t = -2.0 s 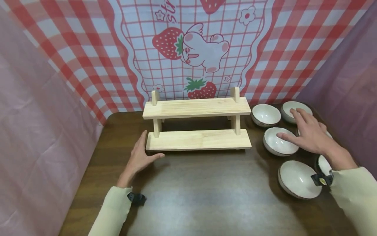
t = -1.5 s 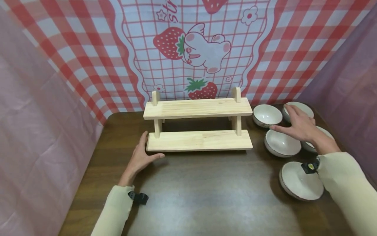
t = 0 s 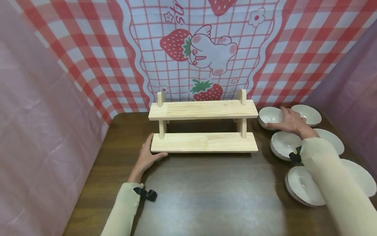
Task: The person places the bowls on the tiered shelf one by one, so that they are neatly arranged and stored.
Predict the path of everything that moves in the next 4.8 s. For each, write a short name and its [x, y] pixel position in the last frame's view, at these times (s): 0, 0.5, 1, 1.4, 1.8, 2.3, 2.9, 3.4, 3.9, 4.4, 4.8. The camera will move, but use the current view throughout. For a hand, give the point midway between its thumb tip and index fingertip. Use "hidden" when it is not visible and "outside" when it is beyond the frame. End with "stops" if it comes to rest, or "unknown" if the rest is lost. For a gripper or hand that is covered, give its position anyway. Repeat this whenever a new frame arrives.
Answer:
small white bowl with dark rim: [273, 119] [273, 119] [272, 119] [272, 118] [272, 118] [272, 118] [272, 117] [273, 115] [273, 113] [276, 109] [276, 105]
right hand: [277, 115] [276, 116] [275, 117] [275, 117] [274, 118] [273, 117] [271, 117] [272, 114] [272, 113] [274, 109] [273, 104]

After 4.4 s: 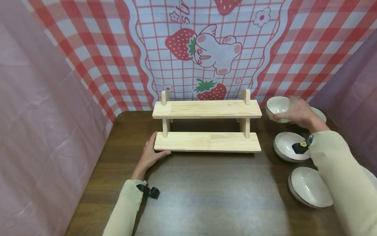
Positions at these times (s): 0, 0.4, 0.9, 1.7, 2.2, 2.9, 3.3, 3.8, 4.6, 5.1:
small white bowl with dark rim: [280, 109] [280, 105] [277, 99] [258, 96] [244, 97] [234, 97] [227, 97] [219, 97] [203, 98] [193, 99]
right hand: [278, 110] [277, 104] [277, 98] [257, 96] [243, 97] [233, 96] [227, 96] [220, 97] [205, 99] [195, 99]

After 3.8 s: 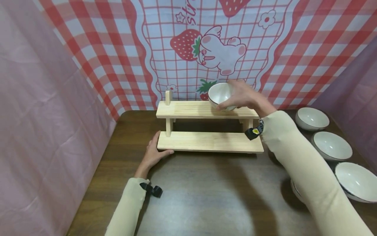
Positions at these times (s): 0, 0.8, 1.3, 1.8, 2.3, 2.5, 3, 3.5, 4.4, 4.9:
small white bowl with dark rim: [223, 97] [207, 98] [197, 99] [190, 99] [183, 99] [181, 99] [177, 100] [174, 100] stops
right hand: [223, 97] [208, 99] [199, 100] [192, 100] [186, 100] [183, 101] [179, 102] [176, 102] [173, 100] [173, 99]

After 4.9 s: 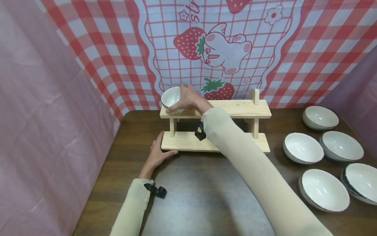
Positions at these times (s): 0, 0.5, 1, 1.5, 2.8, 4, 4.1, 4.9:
right hand: [177, 99] [177, 95] [178, 89] [186, 84] [222, 98] [262, 103] [267, 102] [301, 94]

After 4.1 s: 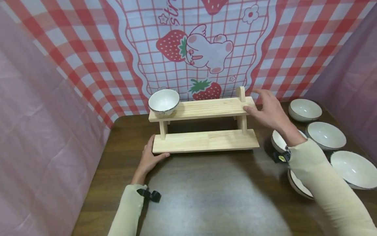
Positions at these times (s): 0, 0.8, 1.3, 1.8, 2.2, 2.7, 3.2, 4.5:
right hand: [252, 99] [284, 89] [295, 88] [304, 90] [308, 96] [310, 104] [308, 107] [308, 108]

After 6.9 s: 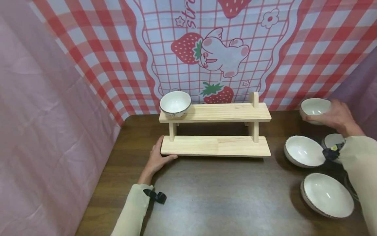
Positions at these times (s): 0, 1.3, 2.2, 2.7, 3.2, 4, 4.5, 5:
small white bowl with dark rim: [316, 111] [298, 101] [270, 97] [254, 98] [240, 100] [221, 101] [214, 103] [210, 103]
right hand: [318, 110] [296, 100] [269, 96] [255, 97] [240, 100] [224, 100] [217, 103] [214, 104]

